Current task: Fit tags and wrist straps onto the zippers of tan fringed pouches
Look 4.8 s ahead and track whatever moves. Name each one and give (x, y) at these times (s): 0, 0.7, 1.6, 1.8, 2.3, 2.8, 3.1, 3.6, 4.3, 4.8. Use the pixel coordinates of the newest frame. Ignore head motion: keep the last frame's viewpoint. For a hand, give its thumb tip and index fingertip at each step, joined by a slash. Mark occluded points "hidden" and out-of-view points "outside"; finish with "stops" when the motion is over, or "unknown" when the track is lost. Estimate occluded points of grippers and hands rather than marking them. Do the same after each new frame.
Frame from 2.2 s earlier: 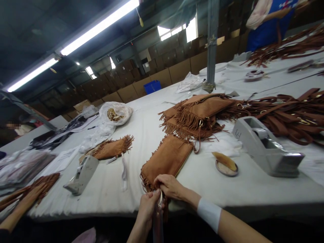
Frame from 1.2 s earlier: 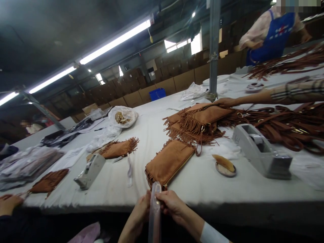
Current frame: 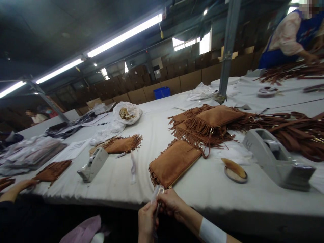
tan fringed suede pouch: (175, 163) (174, 164) (174, 163) (173, 163) (175, 164) (172, 171) stops
long translucent white wrapper: (156, 198) (159, 198) (161, 216) (164, 203) (164, 203) (164, 203) (165, 203) (166, 203) (161, 209) (163, 209)
piece of clear tape: hidden hidden hidden hidden hidden hidden (282, 164) (306, 185) (166, 207) (164, 208)
left hand: (164, 196)/(167, 209) (165, 204)/(164, 197) unknown
right hand: (165, 199)/(164, 203) (166, 197)/(166, 205) (169, 189)/(172, 200) (170, 190)/(173, 202) (170, 190)/(173, 208) (315, 158)/(309, 161) (299, 161)/(297, 168) (318, 185)/(317, 193) (170, 203)/(174, 215) (169, 203)/(179, 212)

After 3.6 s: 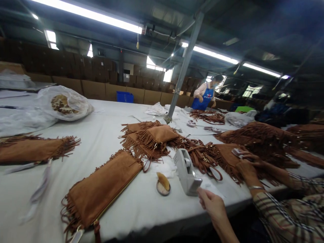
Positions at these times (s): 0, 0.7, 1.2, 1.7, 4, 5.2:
tan fringed suede pouch: (104, 187) (101, 185) (101, 187) (100, 186) (98, 192) (98, 192)
long translucent white wrapper: (77, 236) outside outside outside outside hidden
piece of clear tape: (199, 187) outside outside outside outside hidden
left hand: (115, 178)/(114, 181) outside outside outside outside (129, 206)/(132, 208)
right hand: (203, 187)/(202, 192) (79, 241)/outside (81, 236)/outside (74, 242)/outside unknown

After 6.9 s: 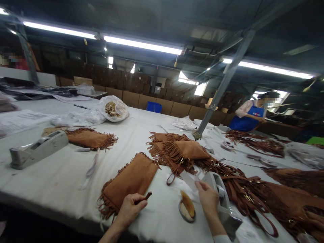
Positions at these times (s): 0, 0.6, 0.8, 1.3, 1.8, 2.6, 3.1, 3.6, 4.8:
small white tissue sheet: (189, 180) (200, 182) (194, 182) (161, 193) (157, 190) (156, 198) (144, 220) (143, 226) outside
left hand: (153, 201)/(155, 205) (153, 201)/(154, 205) (154, 201)/(155, 205) (153, 200)/(155, 201) (154, 201)/(155, 202) (152, 207)/(153, 202) (137, 215)/(138, 218) (146, 211)/(148, 219) (105, 227)/(110, 239)
right hand: (202, 182)/(203, 184) (202, 181)/(203, 182) (197, 180)/(199, 183) (170, 188)/(169, 187) (167, 185)/(166, 184) (151, 201)/(151, 202) (140, 217)/(141, 213) (144, 232)/(144, 215) (118, 223)/(106, 227)

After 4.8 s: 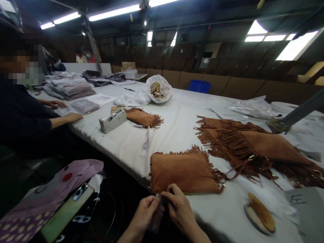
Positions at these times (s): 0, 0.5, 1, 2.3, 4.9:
small white tissue sheet: (157, 213) (154, 213) (152, 213) (156, 200) hidden
left hand: (166, 196)/(169, 206) (164, 195)/(165, 200) (162, 196)/(161, 202) (159, 207)/(163, 196) unknown
right hand: (175, 198)/(166, 196) (165, 198)/(162, 203) (163, 191)/(163, 203) (159, 194)/(162, 205) outside

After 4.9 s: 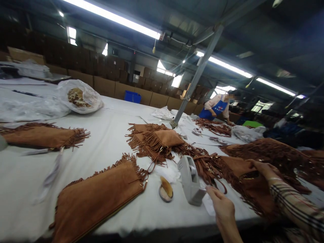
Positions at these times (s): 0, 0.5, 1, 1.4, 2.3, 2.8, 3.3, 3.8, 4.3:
tan fringed suede pouch: hidden hidden (102, 192) (101, 191) (104, 190) (105, 191) (102, 191) (97, 196) (99, 198)
piece of clear tape: (204, 187) (202, 196) (114, 236) outside outside outside outside outside hidden
right hand: (211, 186)/(211, 187) (207, 198)/(207, 202) (120, 235)/outside outside (77, 240)/outside outside outside/(84, 231) outside/(74, 223) (124, 202)/(126, 199)

